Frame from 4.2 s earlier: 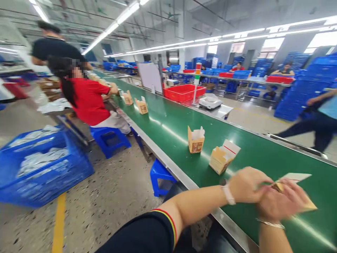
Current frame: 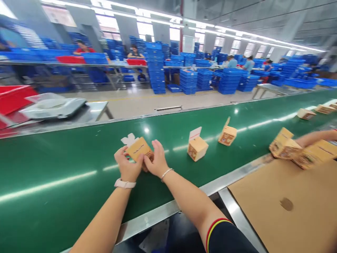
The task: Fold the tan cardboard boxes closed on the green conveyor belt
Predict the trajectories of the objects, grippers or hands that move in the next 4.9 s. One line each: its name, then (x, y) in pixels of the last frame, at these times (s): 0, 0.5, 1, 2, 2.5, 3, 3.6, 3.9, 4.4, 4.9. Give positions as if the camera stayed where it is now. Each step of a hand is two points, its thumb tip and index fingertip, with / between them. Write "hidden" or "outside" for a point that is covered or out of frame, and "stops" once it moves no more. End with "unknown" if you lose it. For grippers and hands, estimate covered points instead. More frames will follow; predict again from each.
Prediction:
tan cardboard box: (139, 153) (143, 152) (146, 150) (151, 148) (163, 143) (172, 141) (153, 142) stops
left hand: (141, 154)/(125, 148) (137, 149)/(138, 142) (146, 148)/(149, 151) (156, 151)/(153, 142) (167, 148)/(164, 140) (171, 147)/(172, 142) (106, 159)/(120, 161) (104, 153)/(119, 156) (104, 151)/(108, 152) (65, 154)/(26, 160)
right hand: (140, 160)/(147, 143) (152, 153)/(149, 144) (152, 150)/(151, 150) (155, 143)/(156, 149) (166, 139)/(171, 140) (175, 137)/(182, 134) (154, 154)/(157, 148) stops

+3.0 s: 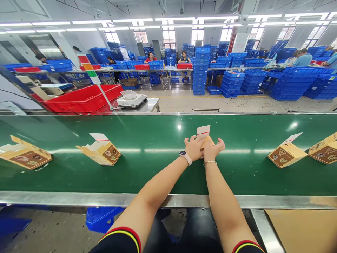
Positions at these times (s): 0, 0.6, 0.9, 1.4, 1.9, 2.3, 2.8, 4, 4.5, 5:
tan cardboard box: (206, 143) (198, 139) stops
tan cardboard box: (104, 153) (104, 153) (104, 153) (104, 153) (104, 153) (104, 153) (104, 153) (104, 153) (180, 146) (180, 150)
left hand: (203, 149)/(206, 145) (165, 142)/(172, 146) (165, 137)/(171, 142) (165, 136)/(167, 137) (145, 132)/(129, 130) (142, 131)/(125, 134) (140, 133)/(127, 134) (145, 134)/(138, 131) (172, 142)/(179, 142) (174, 150)/(174, 152)
right hand: (209, 141)/(217, 139) (189, 150)/(193, 146) (189, 150)/(192, 146) (189, 150)/(191, 145) (189, 150)/(191, 146) (189, 150)/(190, 146) (188, 149)/(188, 146) (185, 151)/(187, 142) (179, 154)/(187, 137) (174, 149)/(175, 146)

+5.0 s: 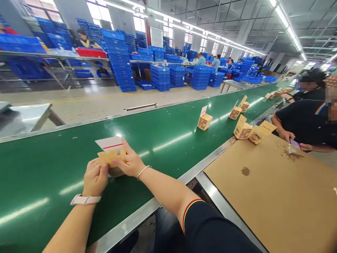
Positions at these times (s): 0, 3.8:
tan cardboard box: (114, 161) (183, 128)
left hand: (107, 164)/(109, 166) (134, 137)/(134, 138)
right hand: (108, 163)/(108, 158) (141, 136)/(145, 136)

